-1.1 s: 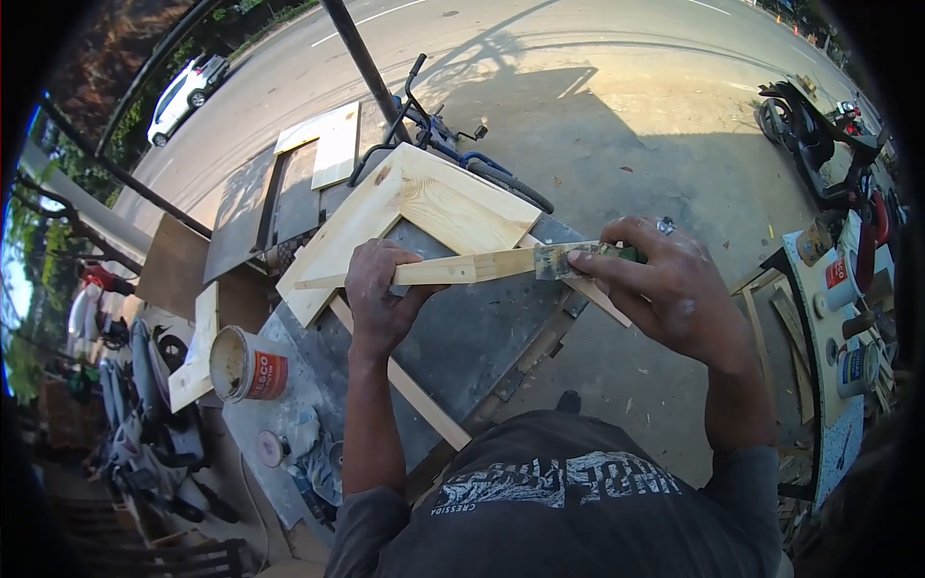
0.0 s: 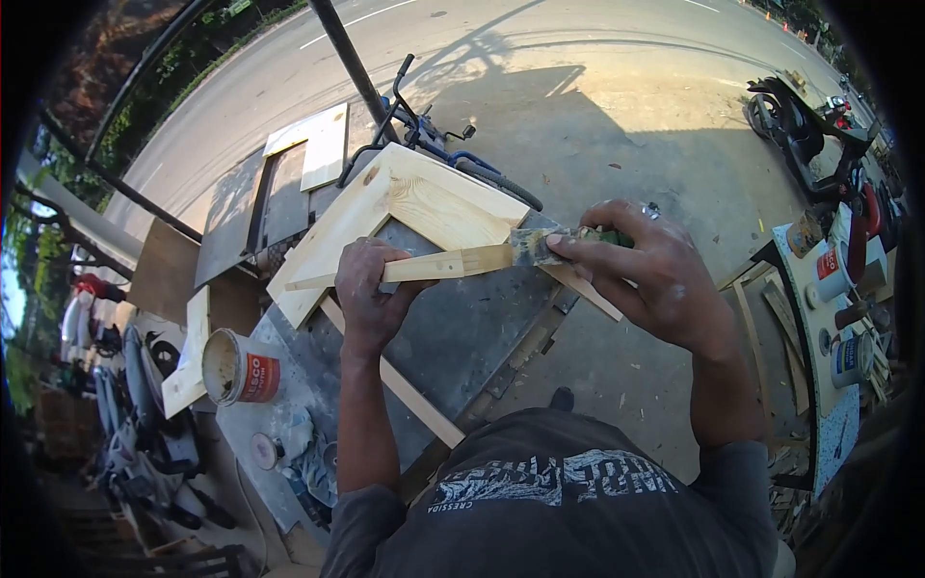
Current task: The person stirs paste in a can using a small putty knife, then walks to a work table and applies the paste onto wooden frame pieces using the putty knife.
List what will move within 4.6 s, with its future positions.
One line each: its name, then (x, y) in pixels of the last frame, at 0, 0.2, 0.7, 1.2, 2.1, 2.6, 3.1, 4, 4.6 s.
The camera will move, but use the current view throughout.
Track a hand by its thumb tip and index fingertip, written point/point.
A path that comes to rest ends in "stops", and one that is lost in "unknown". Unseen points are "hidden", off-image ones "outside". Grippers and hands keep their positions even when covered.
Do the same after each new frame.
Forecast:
angled wooden frame piece: (431, 266) (419, 267) (408, 274) (397, 279) (394, 277) (387, 281) (382, 281) (374, 295) (470, 257)
small green-handled putty knife: (561, 243) (575, 237) (523, 281) (495, 285) (493, 274) (464, 275) (520, 269) (531, 387) (605, 441)
left hand: (437, 277)/(408, 261) (433, 277)/(405, 262) (431, 289)/(399, 272) (426, 291)/(394, 273) (426, 288)/(394, 270) (420, 290)/(391, 271) (421, 294)/(394, 274) (423, 300)/(390, 280) (422, 284)/(403, 270)
right hand: (592, 266)/(561, 241) (605, 260)/(574, 236) (573, 302)/(520, 273) (541, 298)/(494, 272) (537, 287)/(500, 261) (514, 304)/(470, 266) (549, 301)/(536, 266) (536, 408)/(545, 395) (597, 458)/(602, 454)

